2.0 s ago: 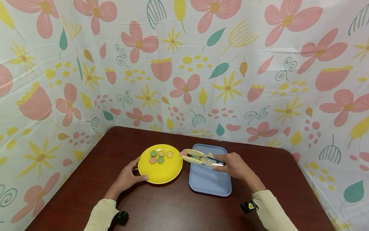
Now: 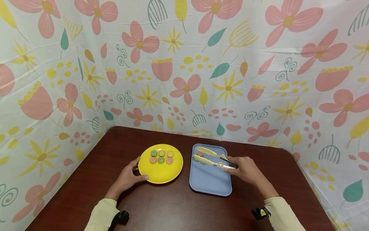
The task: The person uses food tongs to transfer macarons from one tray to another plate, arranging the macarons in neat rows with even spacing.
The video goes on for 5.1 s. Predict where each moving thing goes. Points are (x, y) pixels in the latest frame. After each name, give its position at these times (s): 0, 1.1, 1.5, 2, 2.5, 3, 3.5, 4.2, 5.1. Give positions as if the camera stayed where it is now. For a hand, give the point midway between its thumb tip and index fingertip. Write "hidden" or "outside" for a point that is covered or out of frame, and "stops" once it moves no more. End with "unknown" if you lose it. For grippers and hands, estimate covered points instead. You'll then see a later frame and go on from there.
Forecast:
cream and black food tongs: (216, 159) (222, 168) (221, 166) (206, 163) (187, 162) (173, 166) (169, 168) (190, 160) (214, 164)
yellow macaron: (203, 160) (203, 160) (202, 159) (187, 157) (168, 159) (155, 164) (151, 167) stops
right hand: (230, 164) (236, 172) (235, 171) (221, 167) (201, 166) (188, 169) (185, 171) (204, 164) (229, 169)

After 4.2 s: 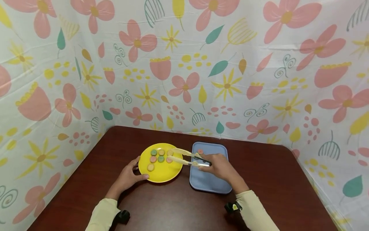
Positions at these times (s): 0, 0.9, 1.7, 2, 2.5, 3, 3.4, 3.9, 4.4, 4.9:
cream and black food tongs: (190, 158) (214, 162) (214, 163) (215, 163) (215, 163) (216, 164) (217, 162) (212, 160) (196, 163) (184, 168)
green macaron: (197, 156) (197, 156) (197, 156) (197, 156) (197, 156) (197, 156) (198, 154) (191, 152) (175, 156) (163, 164)
right hand: (204, 162) (229, 167) (230, 169) (230, 168) (230, 168) (232, 169) (232, 168) (228, 165) (212, 167) (199, 173)

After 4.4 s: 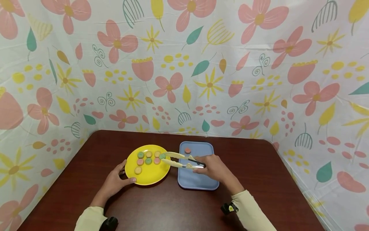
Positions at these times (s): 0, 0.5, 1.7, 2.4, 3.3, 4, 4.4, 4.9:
cream and black food tongs: (183, 161) (171, 167) (174, 163) (201, 153) (204, 154) (204, 154) (199, 156) (188, 159)
green macaron: (163, 157) (151, 165) (149, 169) stops
pink macaron: (187, 150) (187, 150) (187, 150) (187, 150) (188, 149) (187, 149) (180, 152) (168, 156)
right hand: (199, 165) (186, 171) (189, 166) (215, 156) (218, 156) (219, 157) (213, 159) (203, 162)

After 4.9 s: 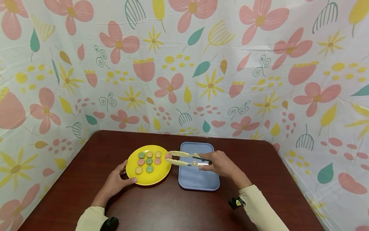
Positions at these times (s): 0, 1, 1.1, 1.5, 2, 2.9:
cream and black food tongs: (189, 160) (176, 168) (176, 168) (187, 159) (222, 155) (246, 167)
pink macaron: (168, 157) (158, 167) stops
right hand: (203, 162) (192, 169) (192, 169) (202, 164) (234, 163) (258, 175)

